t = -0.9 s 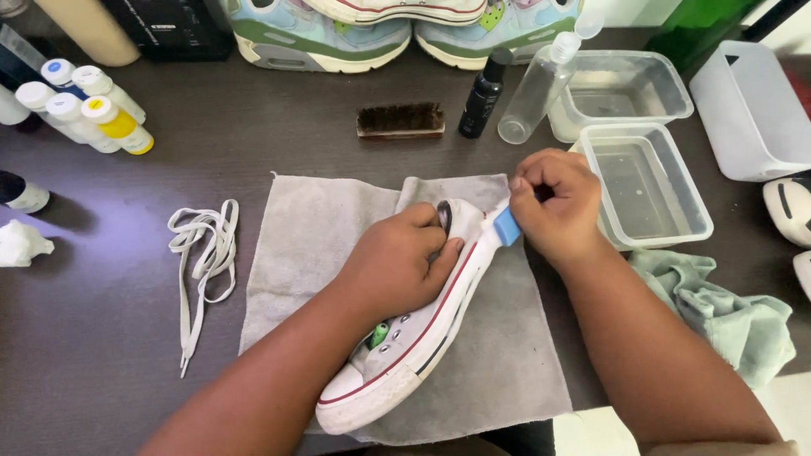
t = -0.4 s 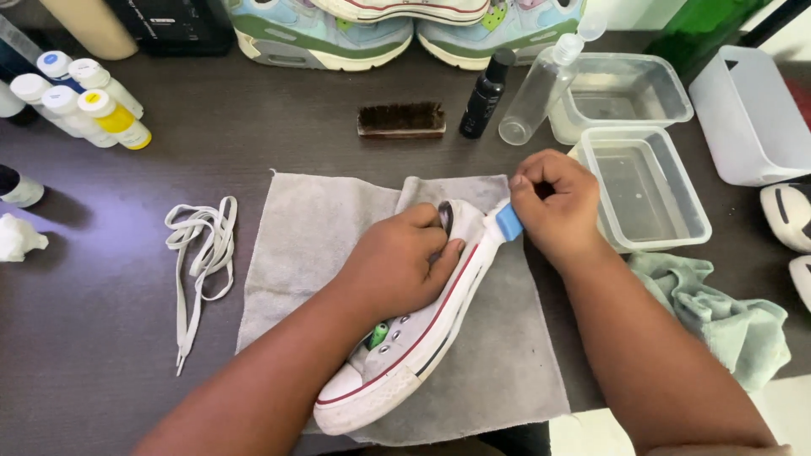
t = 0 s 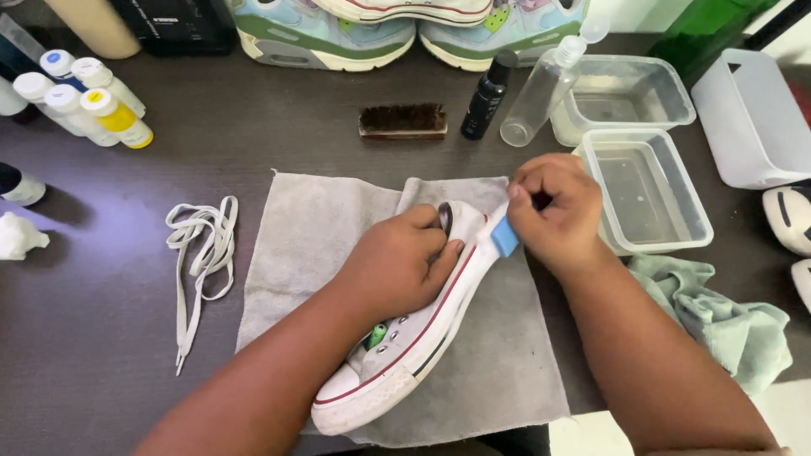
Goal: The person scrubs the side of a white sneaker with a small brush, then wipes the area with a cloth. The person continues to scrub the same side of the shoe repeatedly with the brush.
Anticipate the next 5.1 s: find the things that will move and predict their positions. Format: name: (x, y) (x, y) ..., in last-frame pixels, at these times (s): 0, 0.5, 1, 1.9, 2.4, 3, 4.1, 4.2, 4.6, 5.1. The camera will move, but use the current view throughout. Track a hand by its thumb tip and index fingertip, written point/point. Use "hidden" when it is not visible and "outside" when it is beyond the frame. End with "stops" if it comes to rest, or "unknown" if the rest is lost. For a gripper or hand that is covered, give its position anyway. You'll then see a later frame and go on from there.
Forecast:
small blue and white brush: (501, 236) (503, 228) (505, 227) (499, 236) (506, 227) (491, 268) (470, 328) (487, 276) (473, 322) (479, 303)
right hand: (510, 185)/(527, 204) (519, 177)/(533, 201) (518, 178)/(533, 199) (509, 184)/(525, 203) (514, 178)/(530, 198) (485, 209)/(503, 229) (456, 271)/(479, 286) (484, 221)/(503, 242) (460, 265)/(482, 278) (477, 242)/(493, 255)

